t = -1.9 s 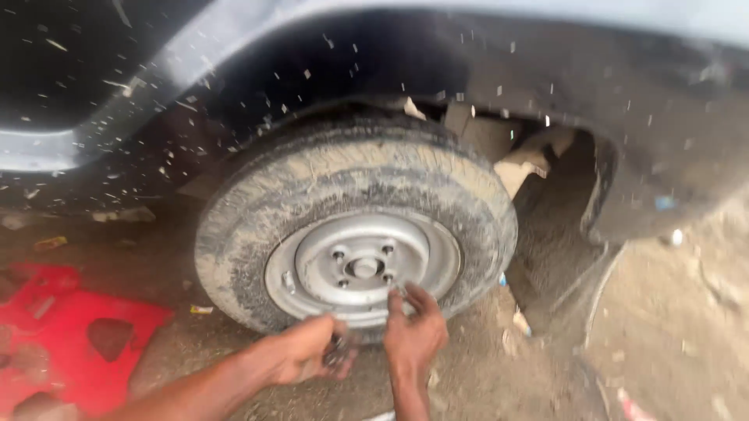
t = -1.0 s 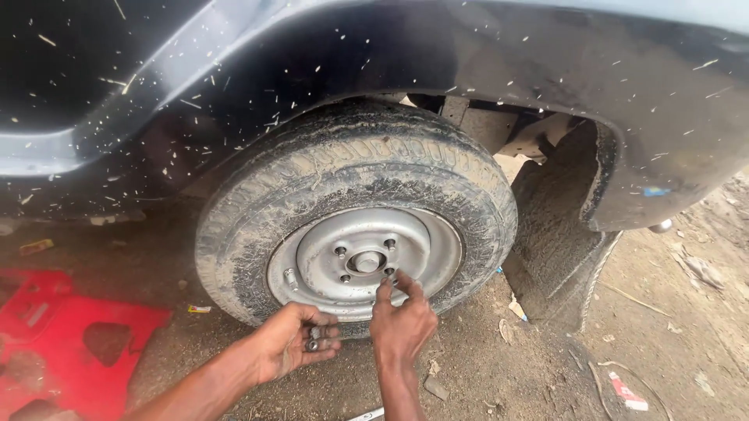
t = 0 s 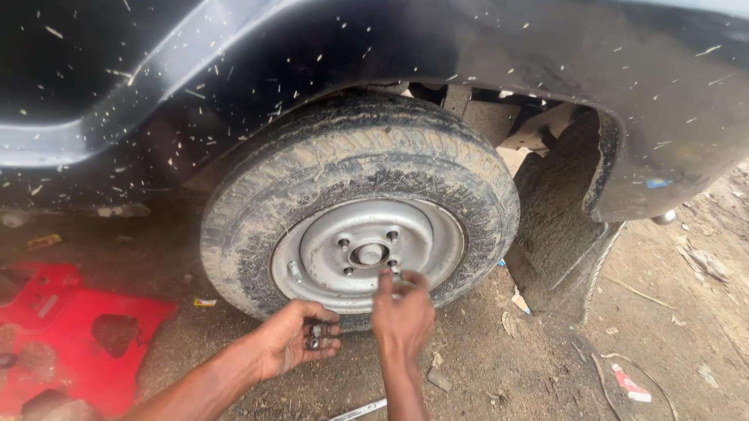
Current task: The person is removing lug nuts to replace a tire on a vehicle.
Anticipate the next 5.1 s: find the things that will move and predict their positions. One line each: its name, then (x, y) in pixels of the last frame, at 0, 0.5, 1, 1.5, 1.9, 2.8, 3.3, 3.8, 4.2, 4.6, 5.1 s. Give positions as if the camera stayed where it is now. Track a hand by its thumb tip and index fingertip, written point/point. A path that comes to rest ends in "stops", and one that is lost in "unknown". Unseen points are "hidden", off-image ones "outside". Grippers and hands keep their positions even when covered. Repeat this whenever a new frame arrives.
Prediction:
metal lug nut: (396, 274) (385, 274) (384, 274) (384, 272) (373, 270) (384, 264) (390, 259) stops
metal lug nut: hidden hidden hidden hidden hidden hidden (365, 289) (365, 253) (355, 244) stops
metal lug nut: (316, 331) (315, 324) (312, 326) (312, 321) (313, 320) (316, 314) stops
metal lug nut: (314, 344) (313, 336) (309, 339) (310, 333) (311, 332) (314, 327) stops
left hand: (330, 314)/(337, 320) (326, 310)/(333, 316) (324, 308)/(329, 313) (324, 306)/(328, 309) (327, 302)/(334, 309) (328, 297)/(333, 303) (327, 299)/(334, 302) (327, 296)/(335, 302) stops
right hand: (403, 269)/(395, 282) (397, 270)/(371, 286) (389, 269)/(381, 285) (393, 267)/(378, 276) (386, 265)/(372, 278) (389, 262)/(385, 274) (362, 301)/(369, 281) (352, 262)/(365, 246) (348, 247)/(359, 239) (358, 235)/(348, 255) (352, 234)/(360, 245)

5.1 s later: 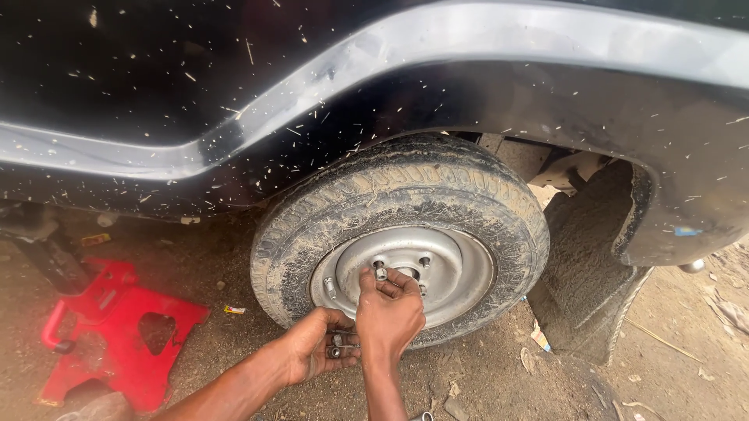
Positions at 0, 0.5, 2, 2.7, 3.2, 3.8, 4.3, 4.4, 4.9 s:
metal lug nut: (337, 340) (337, 341) (334, 343) (341, 340) (376, 302) (377, 295) (383, 298) (383, 296) (378, 294)
right hand: (381, 265)/(386, 276) (393, 266)/(361, 281) (384, 276)/(365, 287) (347, 350)/(348, 334) (372, 309)/(383, 306) (376, 294)/(378, 304) (395, 297)/(367, 301) (399, 298)/(369, 302) (390, 294)/(366, 306)

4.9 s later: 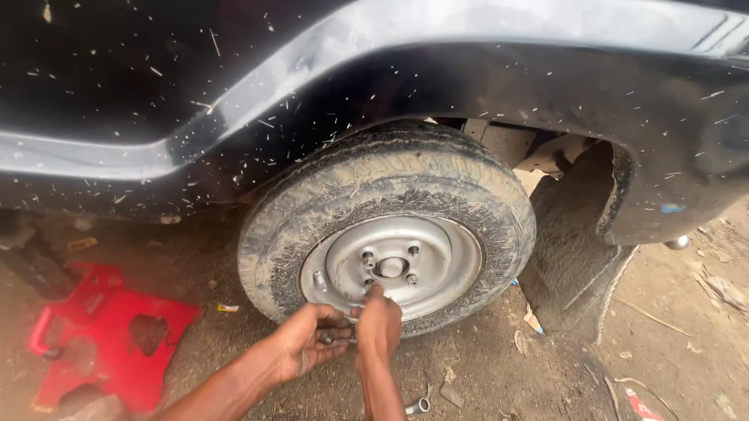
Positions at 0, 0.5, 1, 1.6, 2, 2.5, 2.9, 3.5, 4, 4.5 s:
silver ring wrench: (414, 408) (414, 408) (414, 408) (414, 408) (414, 408) (414, 408) outside (479, 324) (479, 316) (376, 288)
metal lug nut: (412, 278) (412, 278) (412, 278) (412, 278) (412, 278) (412, 278) (412, 278) (412, 278) (423, 288) (434, 284)
metal lug nut: (326, 340) (367, 303) (411, 261) (415, 254) (415, 255) (416, 264) (440, 266) stops
left hand: (336, 312)/(347, 320) (341, 302)/(357, 324) (345, 314)/(354, 329) (342, 315)/(349, 327) (337, 313)/(346, 329) (349, 420)/(334, 413) outside/(350, 419) (406, 231)/(396, 182) (396, 171)/(336, 150) (392, 167)/(339, 148)
right hand: (382, 287)/(358, 300) (345, 333)/(349, 321) (407, 269)/(418, 257) (422, 259)/(413, 275) (417, 254)/(433, 257) (417, 255)/(411, 271) (394, 405)/(392, 399) (499, 328)/(499, 329) (499, 325)/(506, 333) (317, 286)/(321, 284)

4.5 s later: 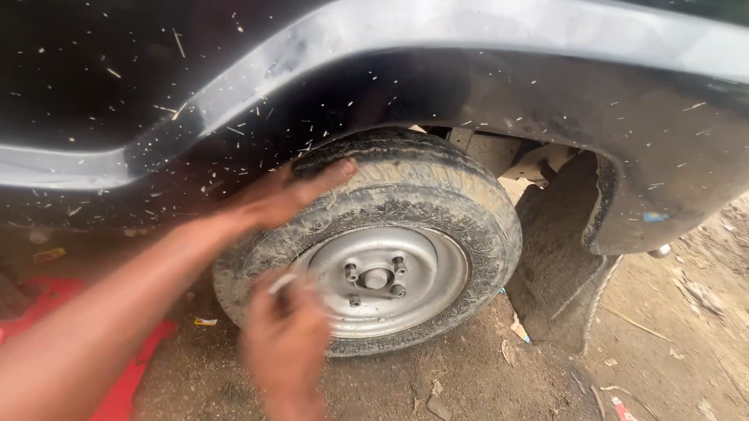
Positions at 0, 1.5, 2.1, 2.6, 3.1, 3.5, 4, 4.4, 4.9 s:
silver ring wrench: (328, 290) (346, 344) (408, 334) (442, 256) (367, 328) (468, 278) (314, 323) (399, 285) (339, 345)
metal lug nut: (399, 290) (388, 296) (389, 295) (389, 278) (402, 290) (393, 289) (388, 293) (361, 293) (383, 288)
left hand: (347, 175)/(305, 157) (334, 180)/(296, 144) (330, 180)/(274, 151) (324, 170)/(271, 146) (332, 177)/(269, 155) (327, 179)/(267, 155) (323, 182)/(260, 164) (304, 184)/(281, 163) (316, 185)/(276, 166)
right hand: (278, 291)/(283, 289) (303, 407)/(308, 407) (431, 374)/(430, 387) (486, 204)/(474, 208) (257, 377)/(258, 376) (538, 244)/(522, 253) (256, 342)/(261, 336) (454, 206)/(471, 220) (281, 382)/(305, 359)

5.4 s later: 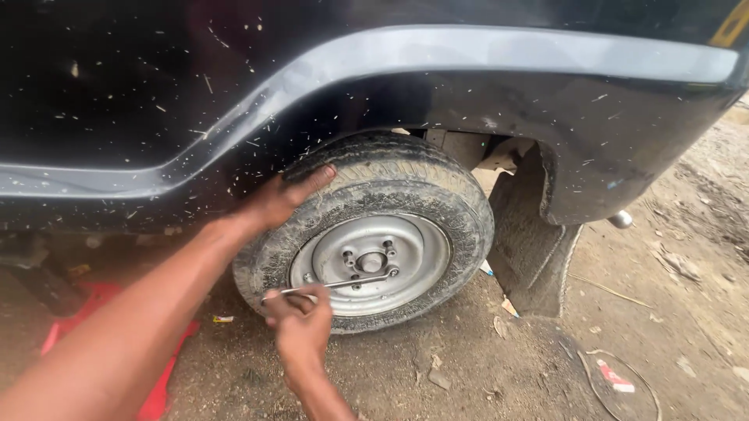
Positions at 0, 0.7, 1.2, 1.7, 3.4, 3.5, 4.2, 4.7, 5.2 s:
silver ring wrench: (336, 284) (348, 319) (394, 309) (408, 283) hidden (306, 275) (416, 227) (421, 221) (403, 214)
metal lug nut: (392, 271) (418, 262) stops
metal lug nut: (349, 261) (349, 261) (349, 261) (360, 256) hidden (375, 258) stops
left hand: (332, 171)/(308, 152) (341, 174)/(316, 153) (339, 176)/(316, 146) (343, 172)/(307, 153) (244, 217)/(241, 211) (233, 232)/(230, 231) (265, 214)/(244, 209) (269, 207)/(271, 205) (274, 203)/(284, 212)
right hand: (266, 296)/(285, 289) (302, 315)/(315, 307) (415, 327)/(418, 332) (430, 290)/(436, 295) unknown

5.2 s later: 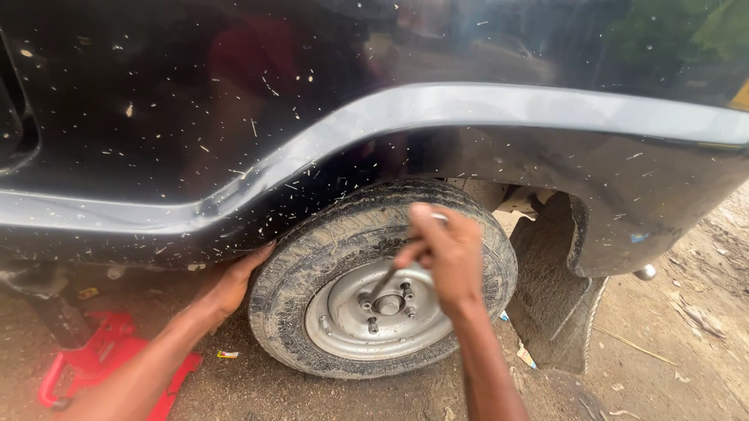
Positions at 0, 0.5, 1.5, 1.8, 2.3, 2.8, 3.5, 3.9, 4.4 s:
silver ring wrench: (394, 267) (410, 271) (402, 273) (393, 273) (419, 278) (394, 352) (391, 346) (393, 351) (352, 356)
right hand: (423, 211)/(415, 237) (472, 221)/(457, 250) (427, 228)/(419, 267) (410, 225)/(407, 265) (458, 241)/(457, 262) (385, 388)/(393, 385) (391, 347)/(393, 346) (393, 352)/(392, 351) (328, 369)/(352, 372)

